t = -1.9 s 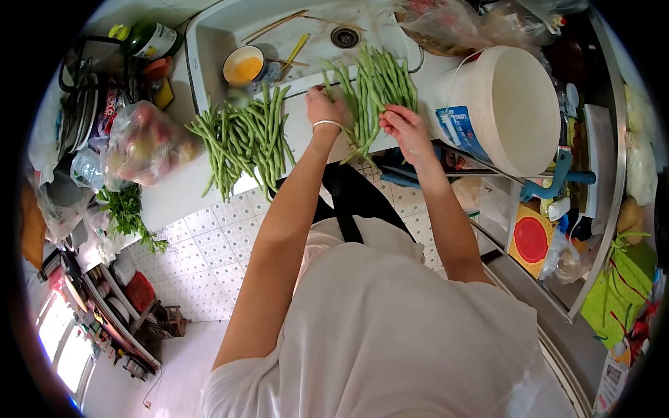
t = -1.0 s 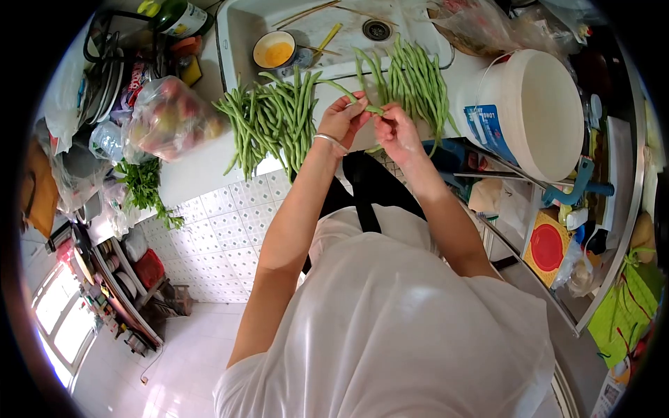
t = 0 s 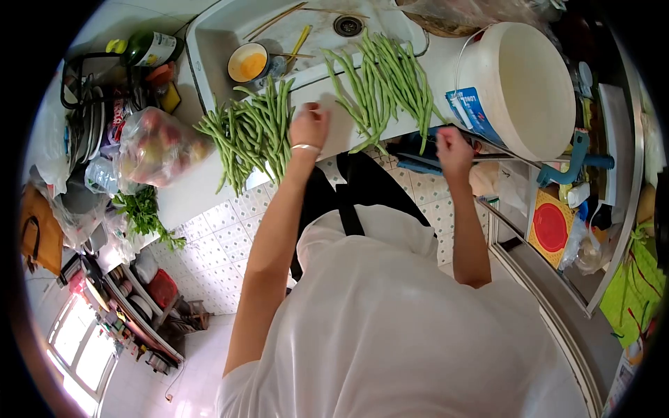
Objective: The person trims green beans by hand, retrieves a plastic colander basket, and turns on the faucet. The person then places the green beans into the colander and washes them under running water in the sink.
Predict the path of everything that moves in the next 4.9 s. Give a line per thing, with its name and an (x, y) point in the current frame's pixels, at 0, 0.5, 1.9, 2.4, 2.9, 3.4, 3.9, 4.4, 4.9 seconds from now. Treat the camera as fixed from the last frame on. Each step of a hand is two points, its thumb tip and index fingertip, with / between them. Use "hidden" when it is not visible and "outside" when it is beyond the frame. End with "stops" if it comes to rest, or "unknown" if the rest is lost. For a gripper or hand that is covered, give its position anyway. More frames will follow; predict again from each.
green bean: (338, 87) (338, 91) (300, 139) (303, 121) (275, 141) (246, 136) (262, 130) hidden hidden
green bean: hidden hidden hidden hidden hidden hidden hidden (355, 83) (339, 99)
left hand: (325, 115)/(317, 108) (341, 102)/(330, 88) (295, 97)/(303, 101) (320, 120)/(310, 111) (264, 100)/(276, 104) (202, 114)/(211, 110) (222, 118)/(233, 120) (258, 106)/(230, 92) (323, 88)/(329, 83)
right hand: (438, 136)/(442, 133) (361, 120)/(363, 109) (318, 87)/(313, 86) (318, 113)/(316, 110) (322, 98)/(320, 99) (303, 137)/(301, 147) (313, 123)/(312, 125) (390, 115)/(389, 119) (367, 135)/(368, 132)

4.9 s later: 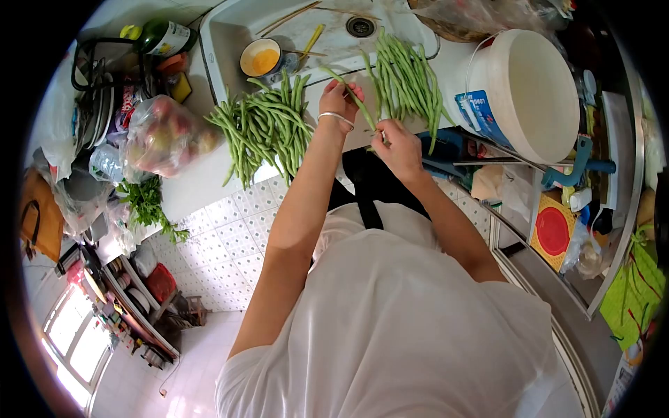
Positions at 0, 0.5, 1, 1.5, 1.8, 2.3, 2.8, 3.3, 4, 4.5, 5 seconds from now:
green bean: (353, 96) (334, 112) (337, 123) (273, 109) hidden hidden hidden hidden hidden hidden hidden
small bunch of green beans: hidden hidden hidden hidden hidden (378, 79) (336, 89) (299, 108) (288, 121) (298, 116) (275, 98)
left hand: (337, 84)/(344, 80) (332, 108)/(351, 109) (330, 134)/(340, 128) (280, 119)/(268, 108) (335, 105)/(329, 89) (392, 96)/(368, 77) (343, 97)/(347, 80) (310, 112)/(315, 108) (294, 117)/(307, 110) (292, 109)/(308, 103) (266, 90)/(275, 79)
right hand: (380, 132)/(381, 129) (391, 79)/(380, 73) (365, 97)/(360, 96) (462, 158)/(460, 161) (461, 156)/(459, 154) (424, 114)/(419, 106) (375, 71)/(370, 54) (324, 67)/(312, 63) (319, 77)/(313, 72) (327, 73)/(319, 76) (317, 120)/(316, 123)

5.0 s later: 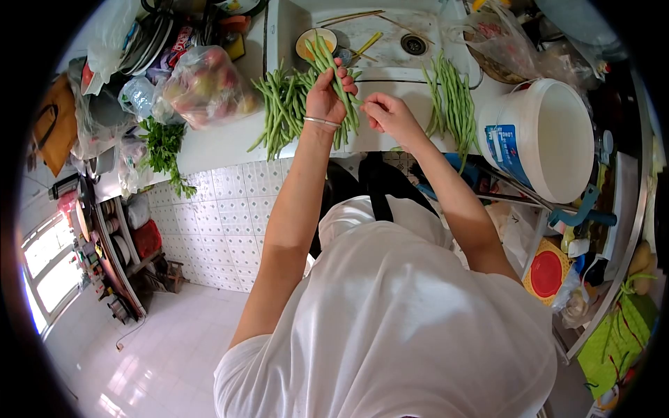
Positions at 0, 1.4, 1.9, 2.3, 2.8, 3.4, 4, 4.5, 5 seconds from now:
small bunch of green beans: (334, 78) (303, 82) hidden hidden hidden hidden hidden hidden hidden
small bunch of green beans: hidden hidden (436, 111) (436, 101) (425, 91) (395, 96) (362, 99) (359, 107) (354, 102)
left hand: (328, 68)/(339, 62) (311, 84)/(311, 80) (371, 98)/(372, 80) (434, 106)/(429, 94) (419, 114)/(413, 102) (401, 94)/(398, 88) (366, 108)/(365, 99) (364, 108)/(375, 108) (362, 100)/(374, 102)
right hand: (367, 109)/(365, 112) (416, 117)/(411, 121) (453, 123)/(447, 123) (436, 123)/(442, 122) (428, 92)/(431, 94) (402, 127)/(401, 122) (400, 78)/(399, 77) (422, 56)/(412, 55) (416, 68)/(413, 67)

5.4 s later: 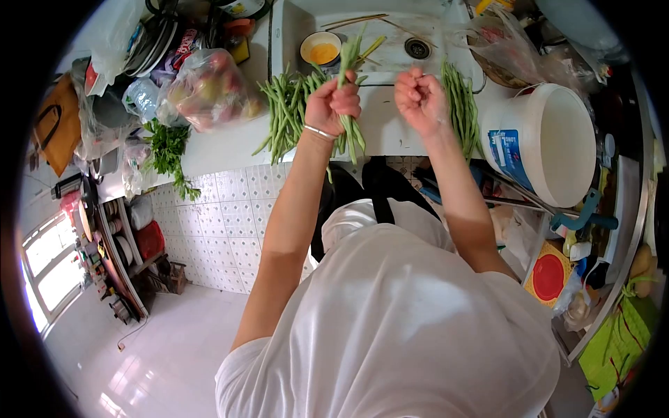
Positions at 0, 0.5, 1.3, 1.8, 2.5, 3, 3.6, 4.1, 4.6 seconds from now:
small bunch of green beans: (346, 96) (333, 89) (318, 97) (316, 110) (362, 89) hidden hidden hidden hidden
large bunch of green beans: (462, 110) (462, 110) (462, 110) (462, 110) (462, 110) (468, 102) (424, 85) (347, 86) (348, 75)
left hand: (335, 79)/(348, 74) (315, 68)/(327, 61) (295, 86)/(300, 81) (291, 103)/(298, 97) (376, 111)/(372, 85) (462, 109)/(449, 102) (430, 79)/(435, 70) (348, 75)/(353, 51) (351, 56)/(343, 46)
right hand: (418, 78)/(419, 79) (371, 115)/(371, 120) (378, 113)/(372, 112) (359, 122)/(356, 125) (477, 186)/(477, 184) (458, 131)/(484, 119) (467, 113)/(461, 99) (421, 125)/(411, 125) (414, 112)/(417, 109)

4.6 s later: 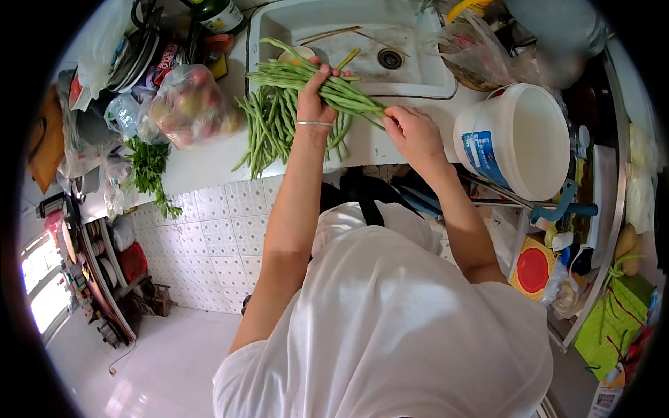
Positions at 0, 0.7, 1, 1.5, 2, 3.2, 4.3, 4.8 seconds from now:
large bunch of green beans: (324, 88) (338, 91) (336, 88) (340, 93) (333, 90) (327, 103) (314, 106) (313, 105)
left hand: (327, 69)/(319, 60) (331, 70)/(334, 73) (334, 68)/(333, 69) (324, 73)/(326, 74) (336, 69)/(336, 64) (314, 87)/(316, 75) (293, 90)/(295, 82) (301, 90)/(297, 73)
right hand: (388, 121)/(390, 118) (419, 96)/(412, 90) (394, 110)/(396, 103) (416, 91)/(412, 88) (384, 116)/(388, 102) (425, 93)/(422, 89) (416, 108)/(411, 105) (377, 132)/(375, 131)

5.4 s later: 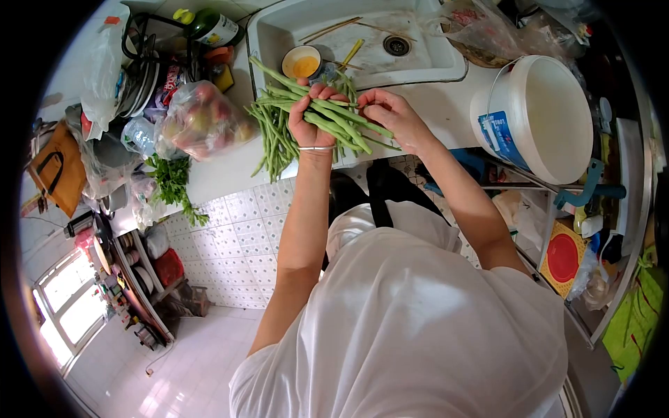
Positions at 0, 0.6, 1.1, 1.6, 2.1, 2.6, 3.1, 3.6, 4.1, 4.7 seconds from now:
large bunch of green beans: (322, 112) (331, 110) (323, 121) (309, 137) (309, 149) (300, 144) (294, 142) (297, 143) (303, 141) (313, 134)
left hand: (307, 99)/(303, 84) (329, 99)/(328, 82) (337, 118)/(332, 102) (319, 134)/(311, 120) (314, 143)/(309, 129) (309, 137)/(303, 123) (322, 150)/(321, 138) (315, 146)/(314, 137) (322, 157)/(321, 144) (323, 151)/(317, 137)
right hand: (367, 109)/(359, 106) (373, 108)/(369, 108) (362, 138)/(361, 136) (386, 97)/(380, 96) (419, 163)/(415, 160) (449, 159)/(448, 153) (370, 141)/(371, 140) (418, 152)/(418, 150) (328, 102)/(319, 92) (338, 102)/(338, 96)

